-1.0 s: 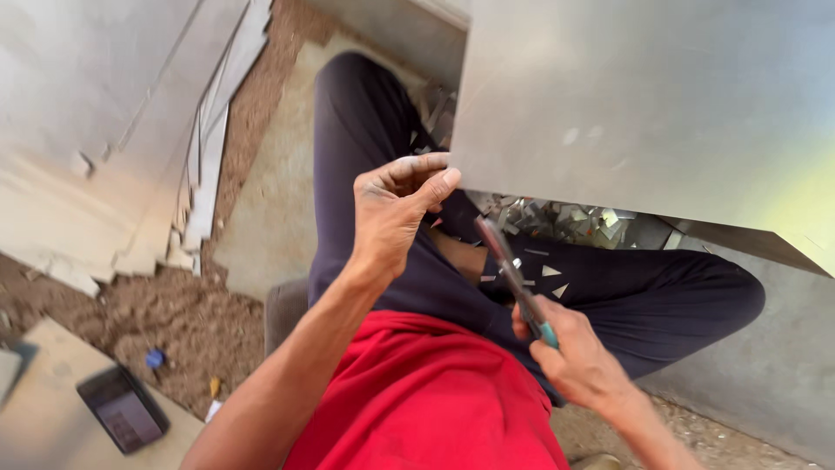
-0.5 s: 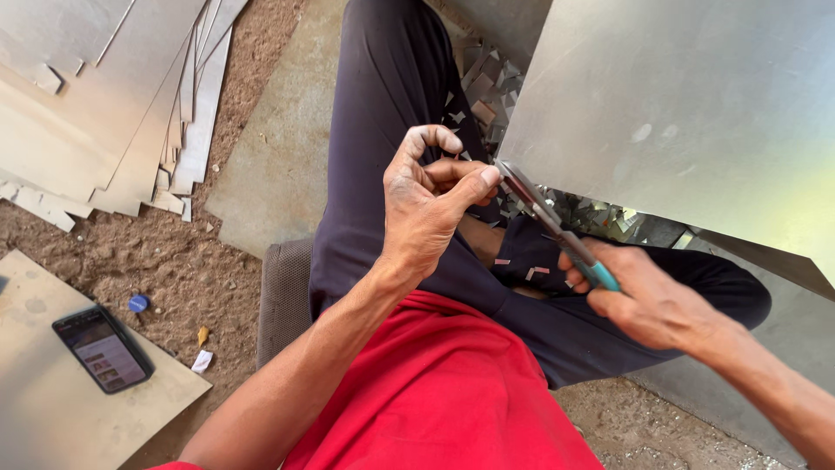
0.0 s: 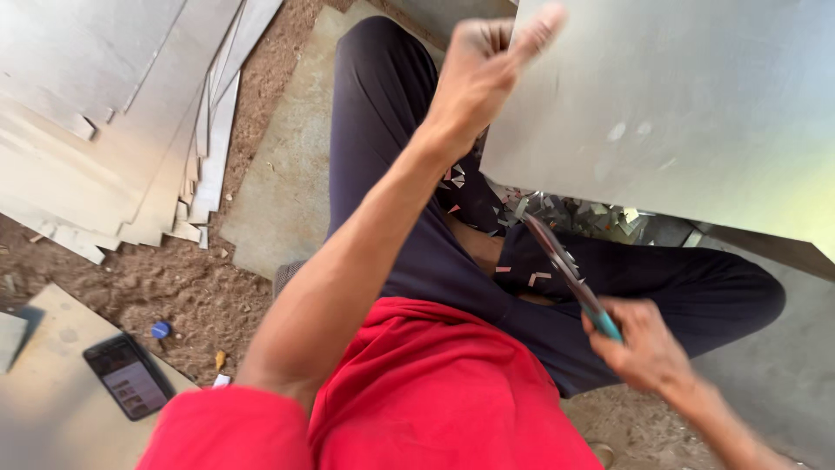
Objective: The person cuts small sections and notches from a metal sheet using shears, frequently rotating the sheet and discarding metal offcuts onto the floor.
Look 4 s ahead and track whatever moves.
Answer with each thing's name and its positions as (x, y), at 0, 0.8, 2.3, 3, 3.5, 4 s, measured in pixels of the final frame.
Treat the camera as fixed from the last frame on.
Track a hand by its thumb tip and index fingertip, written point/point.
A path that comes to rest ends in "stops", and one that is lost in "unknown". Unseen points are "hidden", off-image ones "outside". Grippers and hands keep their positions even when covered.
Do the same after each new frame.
large metal sheet: (672, 111) (701, 255) (642, 257) (590, 181) (581, 188) (624, 194)
teal-handled metal shears: (571, 278) (573, 327) (565, 325) (595, 348) (591, 342) (557, 327)
left hand: (558, 25)/(515, 81) (587, 246)/(587, 248) (594, 225)/(581, 235) (661, 281)/(649, 271) (656, 286)/(647, 275) (546, 228)/(539, 220)
right hand: (597, 336)/(597, 333) (538, 395)/(524, 366) (537, 385)/(527, 385) (550, 396)/(538, 369) (545, 388)/(533, 373) (559, 404)/(536, 350)

